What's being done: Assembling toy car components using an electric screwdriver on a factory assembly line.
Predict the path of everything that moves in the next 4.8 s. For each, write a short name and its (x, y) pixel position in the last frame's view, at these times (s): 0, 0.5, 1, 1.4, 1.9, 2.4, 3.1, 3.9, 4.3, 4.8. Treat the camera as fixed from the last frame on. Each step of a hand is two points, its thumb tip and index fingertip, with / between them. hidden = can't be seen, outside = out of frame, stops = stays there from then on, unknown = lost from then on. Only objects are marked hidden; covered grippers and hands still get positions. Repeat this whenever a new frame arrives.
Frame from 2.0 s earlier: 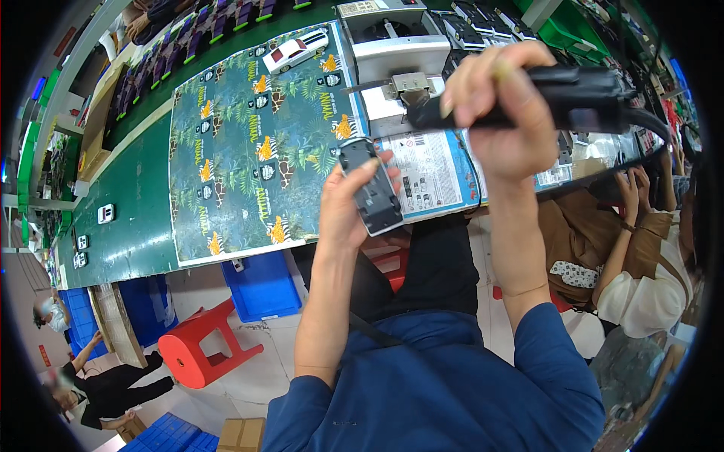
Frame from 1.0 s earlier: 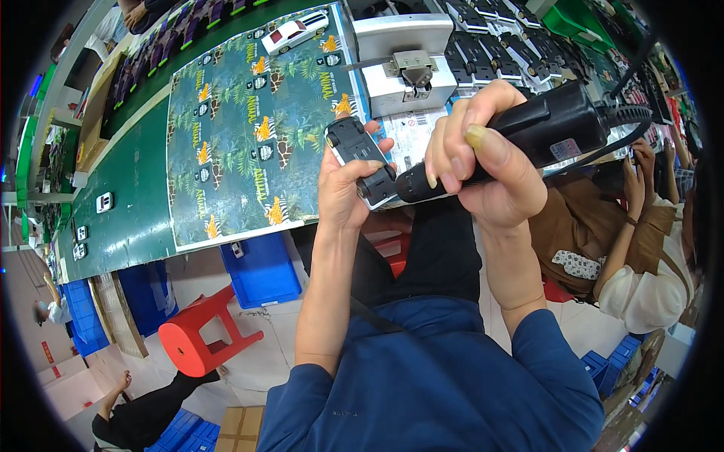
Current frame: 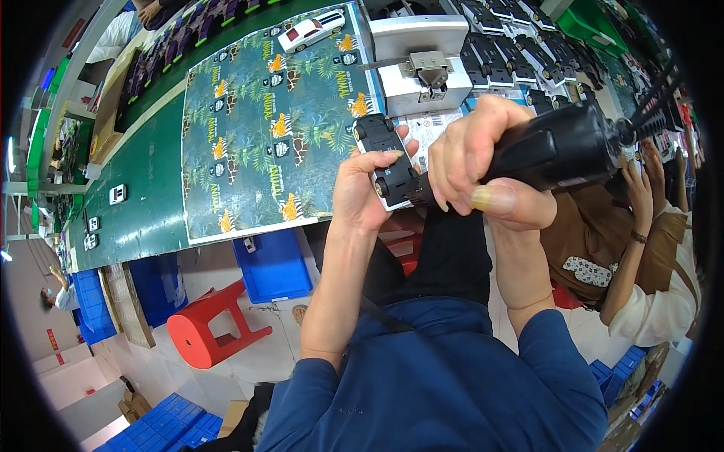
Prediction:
black electric screwdriver: (520, 158) (586, 204) (631, 221) (629, 246) (606, 111) (492, 42) (519, 58) (469, 101) (528, 53) (545, 21)
white toy car with black chassis: (387, 162) (270, 132) (114, 196) stops
white toy car with black chassis: hidden hidden (502, 119) (519, 142) (407, 171) (389, 164) (389, 170) (390, 183) (382, 177) (399, 176)
left hand: (392, 158)/(389, 128) (291, 160)/(270, 113) (452, 143)/(443, 119) (524, 142)/(496, 100) (413, 154)/(395, 125) (377, 132)/(387, 125) (392, 143)/(391, 130) (396, 156)/(397, 142) (381, 152)/(386, 138) (402, 149)/(404, 136)
right hand: (484, 197)/(481, 155) (594, 231)/(584, 188) (633, 262)/(621, 220) (640, 273)/(634, 227) (631, 96)/(609, 80) (484, 14)/(477, 4) (518, 24)/(500, 19) (408, 97)/(421, 87) (539, 25)/(521, 27) (581, 4)/(575, 8)

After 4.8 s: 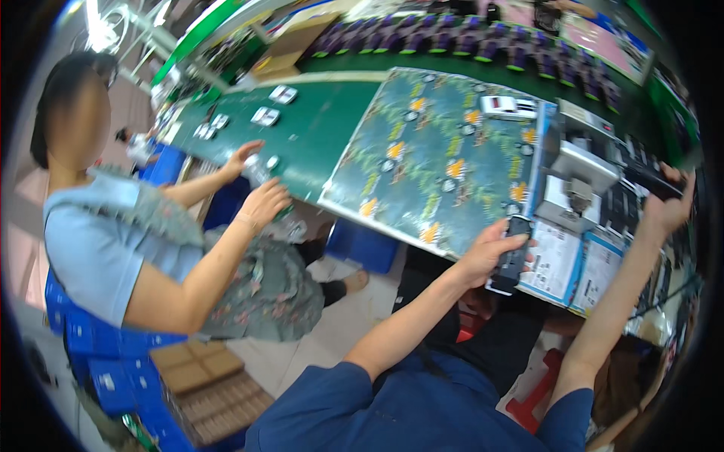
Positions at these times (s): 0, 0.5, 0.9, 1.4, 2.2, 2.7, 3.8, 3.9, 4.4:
black electric screwdriver: (656, 183) (636, 172) (636, 172) (636, 172) (636, 172) (636, 172) (652, 183) (654, 180) (660, 214)
white toy car with black chassis: (511, 255) (498, 250) (504, 262) (504, 261) (502, 259) (499, 245) (502, 238) (506, 241) (520, 247)
left hand: (523, 236)/(526, 228) (509, 232)/(514, 222) (518, 243)/(524, 227) (521, 247)/(528, 230) (512, 245)/(519, 232) (503, 227)/(507, 218) (505, 228)/(508, 215) (511, 231)/(514, 219) (528, 242)/(531, 229)
right hand: (685, 175)/(680, 178) (636, 203)/(634, 186) (522, 238)/(526, 225) (525, 230)/(528, 225) (520, 226)/(519, 220) (504, 273)/(516, 259) (674, 176)/(672, 167) (689, 188)/(685, 181) (692, 209)/(685, 192)

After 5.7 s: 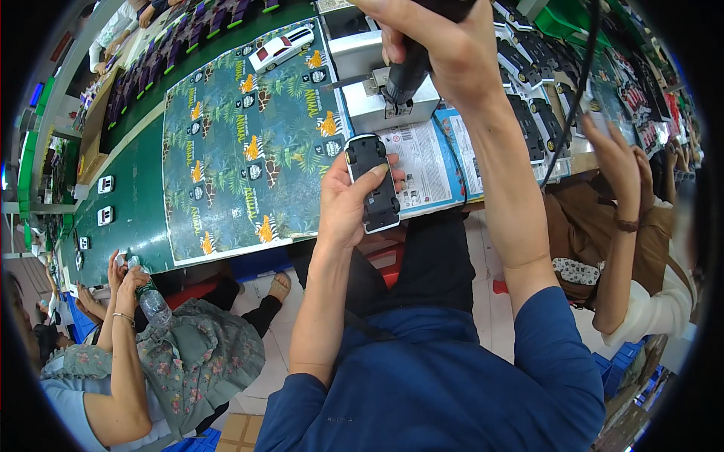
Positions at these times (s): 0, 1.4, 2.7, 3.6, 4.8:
black electric screwdriver: (428, 32) (453, 115) (474, 46) (463, 169) (452, 213)
white toy car with black chassis: (372, 183) (367, 190) (349, 181) (343, 190) (217, 172)
left hand: (384, 171)/(381, 153) (391, 177)/(385, 158) (360, 185)/(346, 146) (358, 188)/(341, 142) (251, 172)/(247, 138)
right hand: outside/(374, 13) (386, 127)/(399, 119) (405, 7)/(422, 14) (394, 175)/(402, 162) (503, 230)/(487, 178)

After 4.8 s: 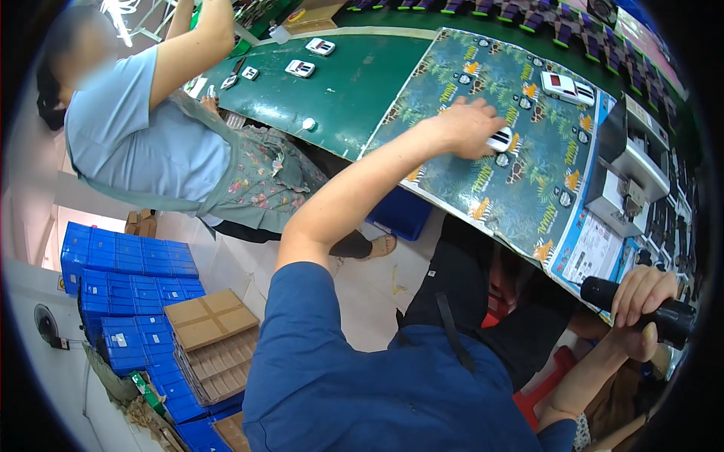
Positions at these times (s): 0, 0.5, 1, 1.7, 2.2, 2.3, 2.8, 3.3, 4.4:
black electric screwdriver: (639, 308) (636, 292) (640, 299) hidden hidden hidden hidden hidden (688, 291)
white toy car with black chassis: (489, 134) (359, 94) (332, 85) (319, 82) stops
white toy car with black chassis: hidden hidden hidden (644, 278) (644, 278) (644, 278) (644, 278) (644, 278) (572, 237)
left hand: (487, 152)/(502, 126) (365, 98)/(375, 90) (362, 103)/(363, 91) (485, 174)/(490, 165) (622, 261)/(626, 248) (623, 260)/(625, 251) (643, 134)/(641, 128) (636, 281)/(634, 232) (581, 220)/(584, 221)
right hand: (641, 338)/(651, 304) (641, 318)/(646, 286) (641, 328)/(647, 299) unknown

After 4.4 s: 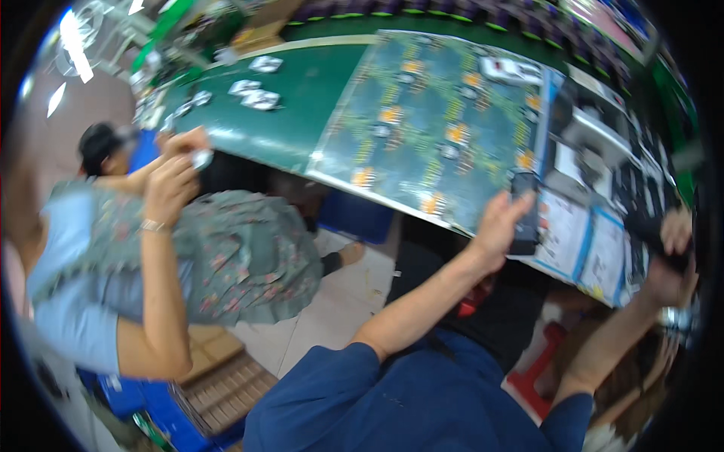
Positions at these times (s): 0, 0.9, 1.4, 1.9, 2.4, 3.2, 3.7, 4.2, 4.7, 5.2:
black electric screwdriver: (662, 237) (634, 158) (612, 143) (613, 142) (629, 146) (628, 206) (618, 204) (608, 199) (610, 209) (646, 173)
white toy car with black chassis: (523, 212) (516, 217) (511, 209) (512, 213) (514, 217) (514, 220) (513, 221) (516, 224) (516, 223) (505, 204)
left hand: (529, 195)/(533, 195) (524, 205)/(526, 197) (521, 192)/(522, 190) (521, 196)/(520, 193) (524, 202)/(528, 196) (527, 210)/(531, 196) (527, 208)/(530, 198) (529, 215)/(533, 203) (528, 216)/(532, 204) (513, 222)/(513, 176)
right hand: (692, 257)/(688, 236) (622, 127)/(625, 123) (606, 109)/(606, 110) (606, 102)/(609, 107) (611, 109)/(616, 123) (619, 184)/(616, 176) (591, 177)/(595, 177) (568, 187)/(581, 186) (577, 193)/(589, 192) (624, 141)/(622, 143)

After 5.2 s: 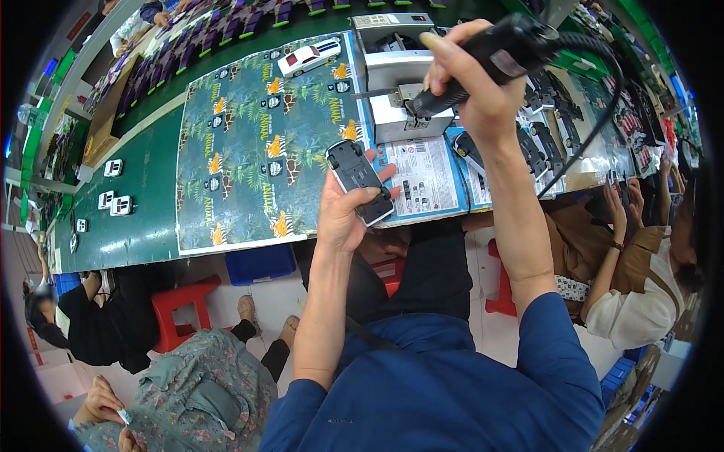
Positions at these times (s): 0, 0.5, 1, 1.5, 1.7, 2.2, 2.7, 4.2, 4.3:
black electric screwdriver: (484, 66) (487, 91) (491, 150) (497, 158) (483, 159) (471, 163) (517, 173) (501, 170) (501, 169)
white toy car with black chassis: (360, 182) (357, 178) (355, 182) (354, 180) (358, 179) (372, 185) (366, 181) (300, 160) (300, 160)
left hand: (377, 195)/(359, 151) (366, 186)/(351, 151) (368, 189)/(351, 153) (373, 186)/(351, 150) (373, 186)/(354, 151) (374, 166)/(389, 157) (322, 156)/(367, 147) (290, 160)/(291, 121) (303, 164)/(291, 121)
right hand: (433, 48)/(436, 53) (455, 72)/(438, 75) (470, 146)/(461, 140) (453, 161)/(455, 149) (431, 169)/(437, 158) (415, 197)/(430, 174) (541, 202)/(508, 163) (499, 176)/(488, 154) (499, 176)/(488, 154)

